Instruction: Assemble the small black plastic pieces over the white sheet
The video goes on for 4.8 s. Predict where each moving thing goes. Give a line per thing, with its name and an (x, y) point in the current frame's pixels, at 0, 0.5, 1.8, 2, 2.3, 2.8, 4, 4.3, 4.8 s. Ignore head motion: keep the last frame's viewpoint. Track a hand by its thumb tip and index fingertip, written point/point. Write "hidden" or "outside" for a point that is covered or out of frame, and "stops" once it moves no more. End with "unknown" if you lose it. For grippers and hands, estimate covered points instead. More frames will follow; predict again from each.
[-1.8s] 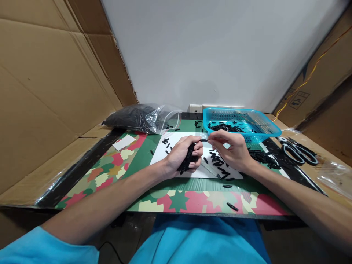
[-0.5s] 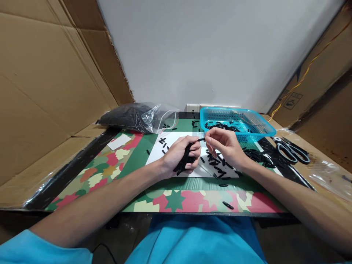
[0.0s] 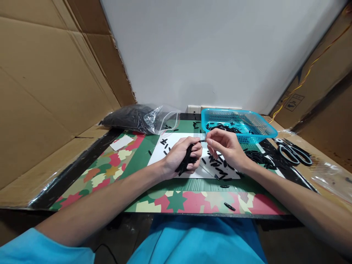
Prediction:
small black plastic piece: hidden hidden hidden hidden hidden (196, 148) (200, 142) stops
left hand: (202, 138)/(193, 150) (202, 137)/(193, 149) (204, 146)/(198, 157) (203, 139)/(197, 159) (203, 139)/(197, 157) (201, 140)/(196, 154) (199, 140)/(191, 149) stops
right hand: (207, 141)/(207, 143) (207, 140)/(206, 141) (195, 155)/(192, 158) (195, 156)/(193, 159) (199, 151)/(198, 155) (199, 150)/(197, 150) (205, 143)/(204, 143) stops

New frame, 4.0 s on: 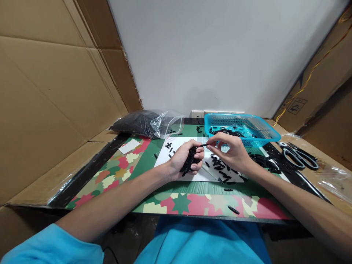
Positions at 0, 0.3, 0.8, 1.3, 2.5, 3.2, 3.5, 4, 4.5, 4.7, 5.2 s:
bunch of black plastic pieces: (190, 161) (189, 160) (189, 160) (191, 161) (190, 162) (191, 161) (191, 160) (194, 165) (196, 169) (194, 166) (193, 163)
small black plastic piece: hidden hidden hidden hidden hidden hidden hidden hidden hidden (204, 150) (207, 141)
left hand: (203, 143)/(196, 152) (203, 143)/(195, 152) (203, 142)/(196, 152) (205, 143)/(196, 152) (207, 142)/(196, 152) (204, 142)/(198, 153) (203, 140)/(199, 153) (202, 136)/(204, 155) (207, 140)/(208, 157) (206, 140)/(207, 153) (205, 139)/(204, 150)
right hand: (209, 146)/(207, 146) (208, 146)/(209, 148) (209, 146)/(208, 148) (209, 148)/(207, 150) (209, 152)/(208, 151) (212, 145)/(210, 147) (223, 129)/(222, 128) (204, 153)/(200, 153) (205, 154)/(203, 158) (208, 148)/(206, 151) (212, 140)/(212, 143)

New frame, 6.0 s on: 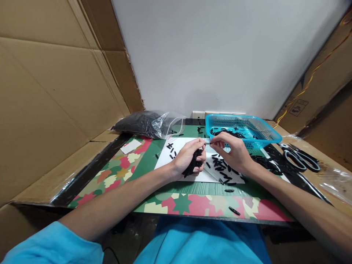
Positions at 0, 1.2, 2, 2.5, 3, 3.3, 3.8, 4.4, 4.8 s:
left hand: (207, 140)/(202, 148) (206, 142)/(203, 150) (203, 138)/(204, 148) (207, 139)/(199, 160) (206, 139)/(204, 152) (209, 142)/(205, 152) (208, 143)/(201, 151) stops
right hand: (213, 144)/(212, 146) (212, 148)/(211, 149) (219, 135)/(221, 139) (204, 155)/(201, 158) (208, 143)/(209, 147) (209, 141)/(209, 145) (211, 144)/(209, 146) (212, 145)/(212, 148) (213, 145)/(212, 149)

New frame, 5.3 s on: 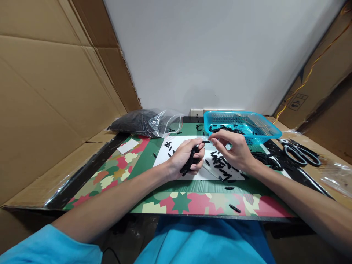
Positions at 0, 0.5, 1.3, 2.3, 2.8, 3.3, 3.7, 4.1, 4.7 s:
small black plastic piece: hidden hidden hidden hidden (206, 145) (206, 142) (203, 138) stops
long thin white tool: (211, 173) (211, 173) (211, 173) (211, 173) (211, 173) (211, 173) (211, 173) (211, 175) (214, 160)
left hand: (205, 138)/(200, 149) (209, 141)/(202, 150) (206, 138)/(202, 148) (205, 135)/(204, 157) (207, 137)/(200, 159) (206, 139)/(203, 149) (203, 136)/(200, 145) stops
right hand: (213, 140)/(210, 143) (209, 145)/(208, 148) (209, 143)/(207, 142) (205, 151)/(200, 149) (208, 146)/(206, 147) (210, 143)/(209, 145) (207, 165)/(215, 165) (208, 174)/(216, 172) (210, 160)/(217, 163)

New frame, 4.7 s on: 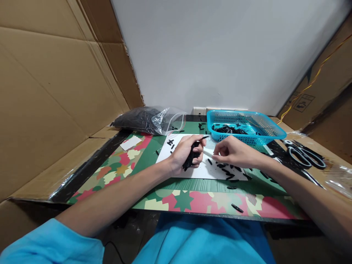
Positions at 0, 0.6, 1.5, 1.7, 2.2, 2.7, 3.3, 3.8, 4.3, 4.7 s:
long thin white tool: (217, 158) (239, 132) (240, 134) (240, 137) (241, 139) (243, 139) stops
left hand: (205, 134)/(204, 145) (205, 134)/(205, 148) (206, 137)/(205, 146) (207, 137)/(205, 145) (210, 138)/(204, 145) (213, 140)/(205, 147) stops
right hand: (213, 159)/(219, 162) (220, 136)/(223, 137) (219, 136)/(219, 135) (218, 138)/(219, 137) (218, 139)/(221, 141) (219, 139)/(228, 141) (220, 139)/(226, 141) (221, 138)/(225, 141) stops

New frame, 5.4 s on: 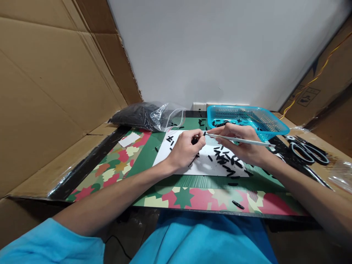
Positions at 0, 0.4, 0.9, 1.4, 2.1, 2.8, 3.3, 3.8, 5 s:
long thin white tool: (239, 140) (235, 155) (230, 165) (237, 144) (245, 148) (246, 143) (248, 141) (242, 145) (247, 137)
right hand: (216, 139)/(224, 143) (215, 144)/(210, 144) (217, 144)/(207, 148) (224, 131)/(219, 126) (224, 141)/(227, 145) (221, 139)/(227, 144) (222, 138)/(221, 140) (219, 140)/(216, 144) (221, 135)/(226, 140)

